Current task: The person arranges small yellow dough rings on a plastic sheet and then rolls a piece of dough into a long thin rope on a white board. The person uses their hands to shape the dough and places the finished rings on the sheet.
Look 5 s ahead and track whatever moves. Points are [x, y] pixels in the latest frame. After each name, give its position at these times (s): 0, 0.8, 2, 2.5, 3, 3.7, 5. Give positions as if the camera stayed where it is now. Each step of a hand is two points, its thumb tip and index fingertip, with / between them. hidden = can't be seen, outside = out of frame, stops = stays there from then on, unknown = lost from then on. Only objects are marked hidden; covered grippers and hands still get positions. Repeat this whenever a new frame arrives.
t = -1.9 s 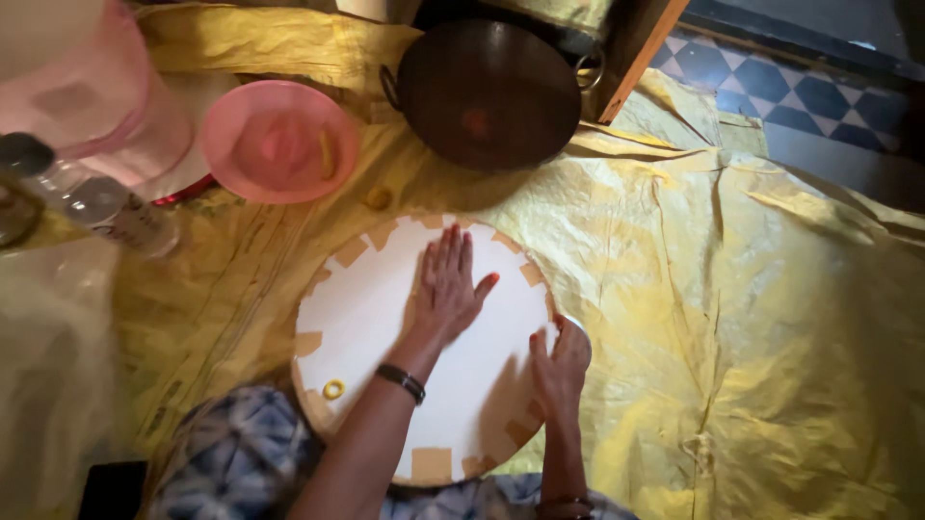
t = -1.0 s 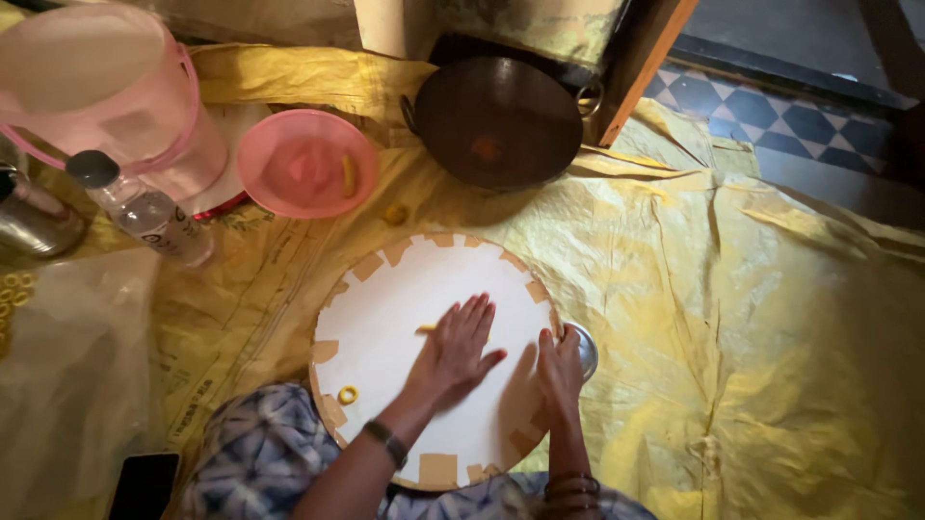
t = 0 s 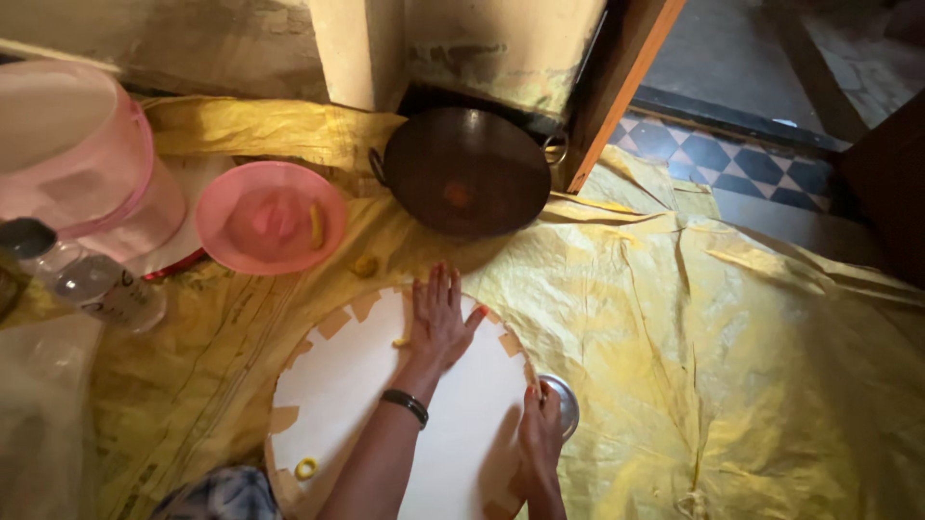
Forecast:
yellow dough rope: [426, 345] [436, 405] [430, 409] [430, 376] [423, 342] [421, 409] [418, 399]
left hand: [484, 312]/[455, 273] [488, 462]/[471, 398] [461, 453]/[443, 383] [463, 368]/[432, 320] [457, 305]/[428, 258] [462, 448]/[439, 389] [437, 422]/[406, 365]
right hand: [534, 389]/[538, 385] [544, 365]/[537, 373] [544, 368]/[536, 396] [545, 376]/[535, 406] [546, 385]/[538, 417] [545, 370]/[533, 394] [544, 368]/[532, 391]

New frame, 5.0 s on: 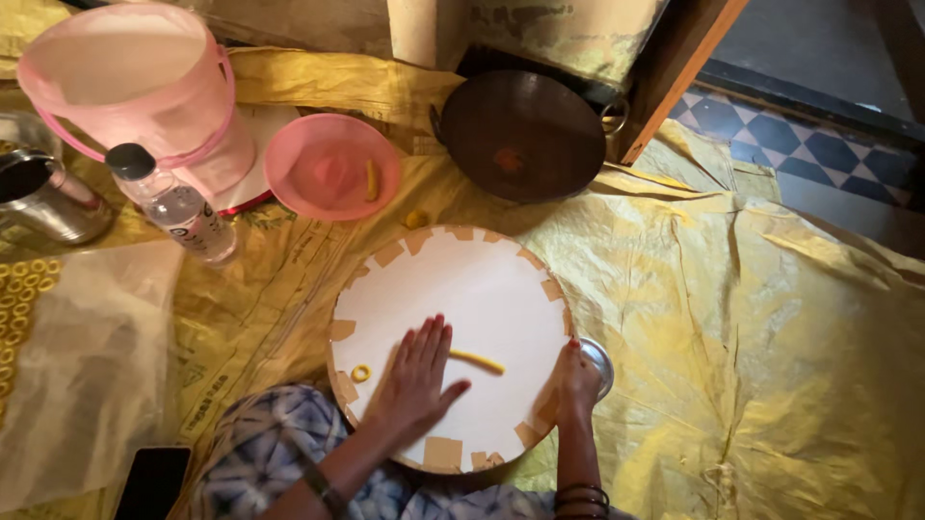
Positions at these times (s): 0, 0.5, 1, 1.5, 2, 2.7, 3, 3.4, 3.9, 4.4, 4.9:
yellow dough rope: [454, 354] [455, 295] [443, 337] [443, 329] [453, 300] [443, 347] [457, 307] [461, 310] [446, 363] [470, 300] [465, 333]
left hand: [470, 376]/[444, 321] [474, 252]/[449, 209] [463, 357]/[456, 301] [506, 335]/[485, 287] [525, 277]/[505, 231] [513, 400]/[493, 342] [541, 296]/[514, 252] [549, 306]/[529, 259] [514, 435]/[506, 378] [559, 284]/[536, 241] [544, 373]/[534, 322]
right hand: [575, 341]/[561, 363] [579, 360]/[566, 382] [572, 346]/[559, 367] [568, 349]/[554, 373] [568, 357]/[558, 386] [563, 345]/[552, 369] [563, 354]/[552, 382] [566, 358]/[552, 381] [563, 347]/[547, 371] [562, 360]/[550, 386] [562, 350]/[550, 366]

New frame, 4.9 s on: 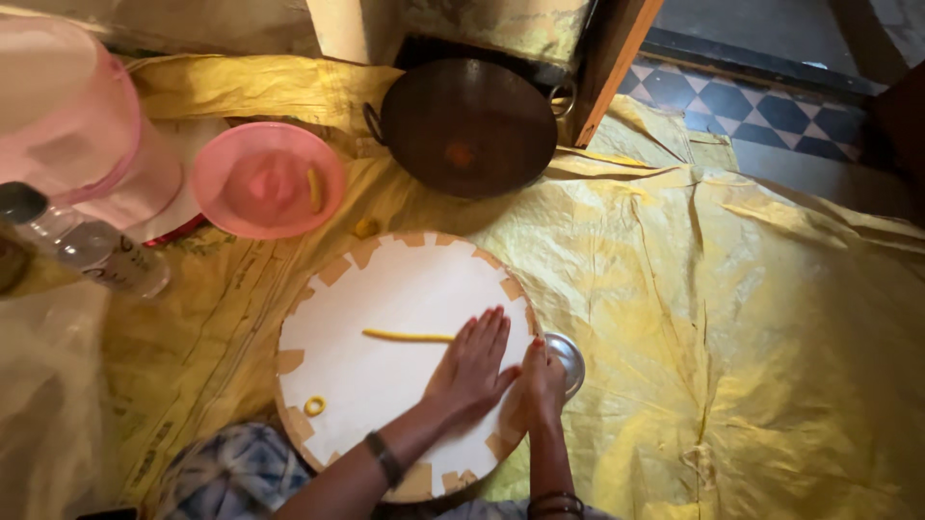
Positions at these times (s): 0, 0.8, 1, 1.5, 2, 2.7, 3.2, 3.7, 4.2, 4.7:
yellow dough rope: [435, 338] [444, 306] [443, 303] [435, 360] [447, 298] [438, 368] [438, 302] [436, 322] [437, 356] [433, 304]
left hand: [520, 369]/[505, 318] [535, 276]/[507, 234] [495, 277]/[468, 234] [472, 412]/[452, 350] [480, 262]/[454, 222] [448, 412]/[426, 353] [439, 272]/[411, 229] [448, 334]/[431, 281] [440, 374]/[416, 319] [433, 265]/[413, 219]
right hand: [539, 340]/[529, 358] [543, 348]/[532, 372] [542, 344]/[533, 367] [545, 335]/[531, 358] [548, 347]/[538, 369] [548, 333]/[538, 358] [556, 345]/[544, 372] [553, 338]/[544, 365] [553, 333]/[544, 363] [553, 342]/[547, 373]

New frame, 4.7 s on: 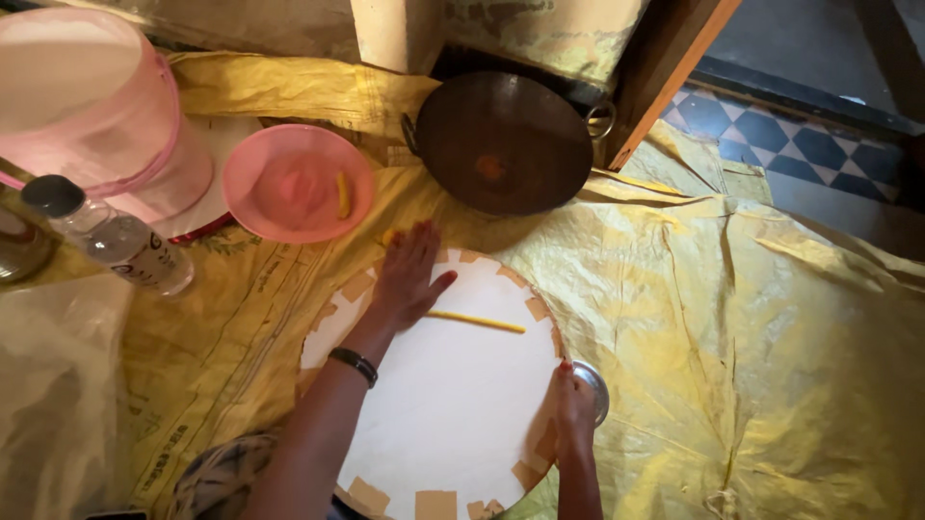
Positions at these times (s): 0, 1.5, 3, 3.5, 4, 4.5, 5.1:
yellow dough rope: [449, 316] [437, 359] [434, 391] [438, 359] [447, 344] [430, 399] [448, 331]
left hand: [453, 277]/[435, 230] [502, 365]/[489, 308] [534, 442]/[519, 377] [548, 353]/[522, 302] [562, 335]/[541, 284] [535, 456]/[531, 398] [561, 285]/[533, 241]
right hand: [568, 363]/[559, 394] [558, 358]/[546, 381] [579, 355]/[548, 353] [578, 364]/[544, 361] [580, 366]/[550, 366] [587, 359]/[539, 358] [586, 369]/[541, 366]

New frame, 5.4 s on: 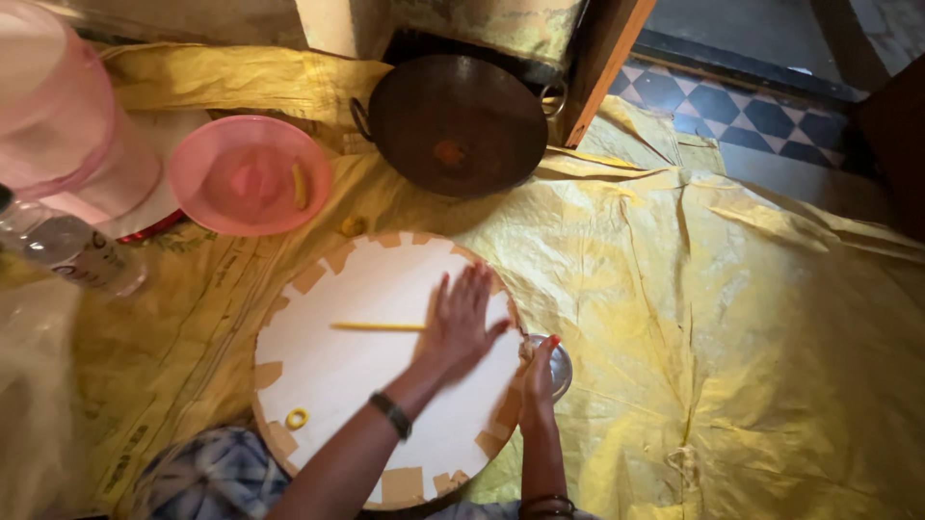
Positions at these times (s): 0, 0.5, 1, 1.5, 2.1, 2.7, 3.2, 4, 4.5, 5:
yellow dough rope: [421, 328] [415, 366] [423, 306] [410, 365] [426, 310] [418, 350] [425, 343] [430, 311] stops
left hand: [507, 317]/[483, 269] [508, 390]/[489, 330] [498, 261]/[471, 218] [460, 392]/[439, 333] [477, 286]/[448, 241] [443, 359]/[419, 302] [451, 341]/[428, 289] [340, 365]/[333, 344] [337, 394]/[329, 389] outside
right hand: [555, 339]/[517, 340] [557, 337]/[519, 333] [558, 342]/[526, 345] [559, 333]/[534, 334] [569, 344]/[539, 357] [571, 331]/[542, 338] [577, 338]/[548, 346] [574, 316]/[543, 334] [572, 308]/[543, 318] [575, 308]/[546, 318]

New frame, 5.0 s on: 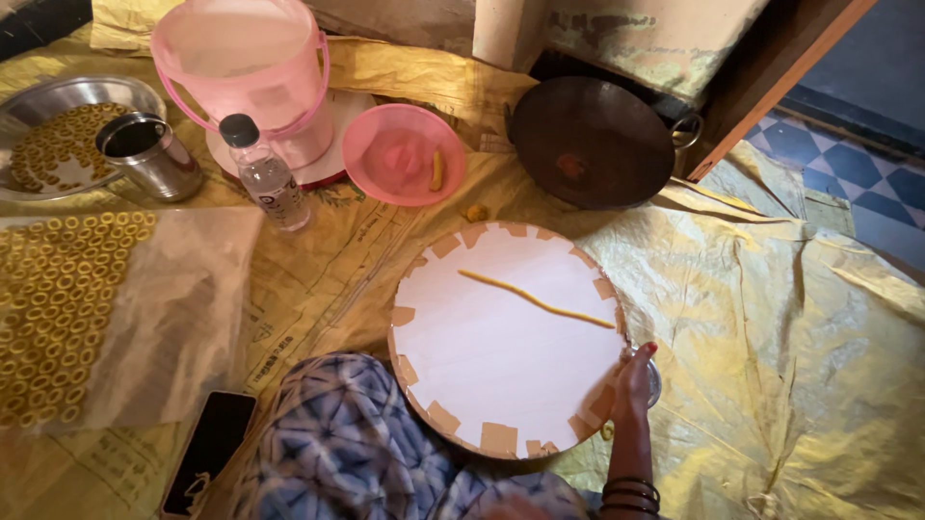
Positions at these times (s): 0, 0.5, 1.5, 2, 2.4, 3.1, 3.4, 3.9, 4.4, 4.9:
yellow dough rope: [536, 302] [536, 302] [516, 352] [523, 343] [523, 326] [506, 363] [516, 336] [509, 332] [496, 335] [510, 325]
left hand: [556, 517]/[580, 494] [561, 370]/[561, 328] [482, 372]/[473, 316] [506, 308]/[488, 259] [517, 282]/[506, 235] [472, 365]/[462, 308] [504, 292]/[488, 244] [500, 297]/[489, 249] [564, 373]/[562, 332] [599, 332]/[595, 321]
right hand: [655, 341]/[620, 346] [653, 346]/[617, 350] [648, 358]/[616, 366] [654, 370]/[620, 383] [653, 372]/[623, 380] [650, 358]/[619, 363] [652, 369]/[620, 379] [651, 363]/[614, 376] [636, 353]/[597, 367] [633, 354]/[596, 374]

